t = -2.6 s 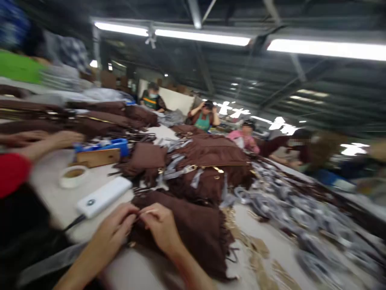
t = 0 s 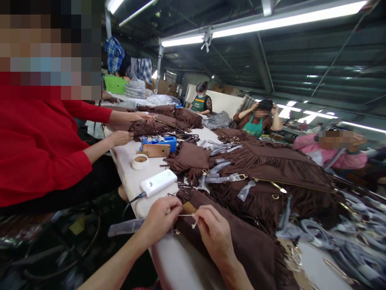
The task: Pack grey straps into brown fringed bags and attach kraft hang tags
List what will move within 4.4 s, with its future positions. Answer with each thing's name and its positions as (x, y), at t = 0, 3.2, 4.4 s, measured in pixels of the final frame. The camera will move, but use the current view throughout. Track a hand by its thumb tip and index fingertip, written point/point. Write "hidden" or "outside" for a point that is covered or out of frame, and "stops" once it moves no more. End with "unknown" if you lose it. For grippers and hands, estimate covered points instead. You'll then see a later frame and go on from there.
brown fringed bag: (239, 240) (224, 223) (219, 246)
left hand: (181, 208)/(181, 217) (203, 213)/(214, 212) (226, 214)/(226, 218)

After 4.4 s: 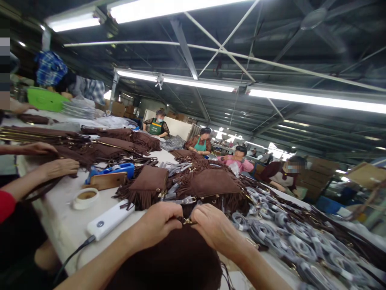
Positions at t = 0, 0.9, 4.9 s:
brown fringed bag: (175, 258) (166, 256) hidden
right hand: (193, 221)/(195, 226) outside outside

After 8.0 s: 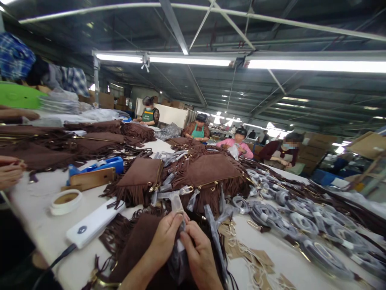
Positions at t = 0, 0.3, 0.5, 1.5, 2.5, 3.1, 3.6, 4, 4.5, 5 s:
coiled grey strap: (179, 247) (178, 248) (176, 248) (181, 260) (178, 265) (179, 258) (184, 263) (185, 264) (195, 266) (188, 269)
left hand: (184, 216)/(190, 224) (185, 223)/(186, 207) (181, 210)/(187, 207) (193, 226)/(197, 230) (195, 215)/(199, 219) (188, 216)/(191, 225) (193, 224)/(195, 234) (200, 231)/(208, 230) (210, 222)/(211, 230) (190, 249)/(191, 235)
right hand: (182, 231)/(182, 244) (183, 229)/(179, 237) (180, 231)/(178, 241) (186, 204)/(184, 215) (195, 200)/(195, 214) (198, 225)/(200, 246) (195, 234)/(203, 267) (198, 229)/(206, 263) (220, 236)/(214, 231) (216, 234)/(210, 237)

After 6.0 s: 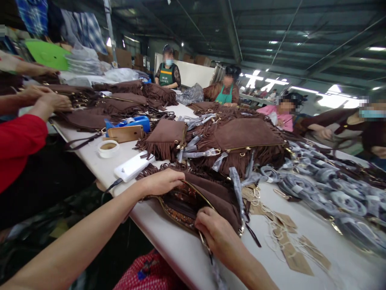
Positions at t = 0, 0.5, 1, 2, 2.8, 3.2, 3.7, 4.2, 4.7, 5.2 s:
coiled grey strap: (218, 279) outside outside (245, 286) stops
left hand: (183, 183)/(184, 190) (189, 214)/(200, 219) (198, 206)/(210, 209) (223, 204)/(231, 206) (221, 206)/(230, 214) (222, 206)/(230, 213) (222, 205)/(230, 210) (224, 212)/(225, 220) (236, 210)/(232, 211) (236, 212)/(230, 208)
right hand: (200, 223)/(196, 233) (213, 231)/(211, 239) (235, 219)/(230, 226) (239, 220)/(233, 221) (237, 221)/(233, 224) (236, 217)/(229, 216) (234, 213)/(228, 212) (240, 220)/(241, 224) (242, 215)/(240, 210) (240, 217)/(239, 207)

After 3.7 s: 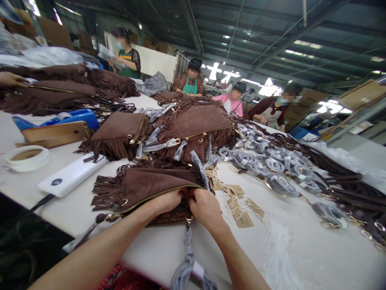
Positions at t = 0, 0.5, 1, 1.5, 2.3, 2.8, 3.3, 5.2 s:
brown fringed bag: (158, 192) (153, 192) (154, 191) (154, 191) (154, 191) (154, 191) (154, 191) (157, 200)
left hand: (183, 194)/(191, 196) (180, 201)/(182, 208) (190, 196)/(188, 198) (190, 199)/(187, 196) (190, 200)/(188, 205) (189, 200)/(186, 208) (188, 199)/(187, 208) (144, 197)/(149, 202)
right hand: (193, 198)/(189, 198) (193, 205)/(196, 208) (195, 200)/(196, 195) (194, 202)/(194, 192) (195, 199)/(194, 197) (193, 202)/(192, 194) (192, 200)/(190, 197) unknown

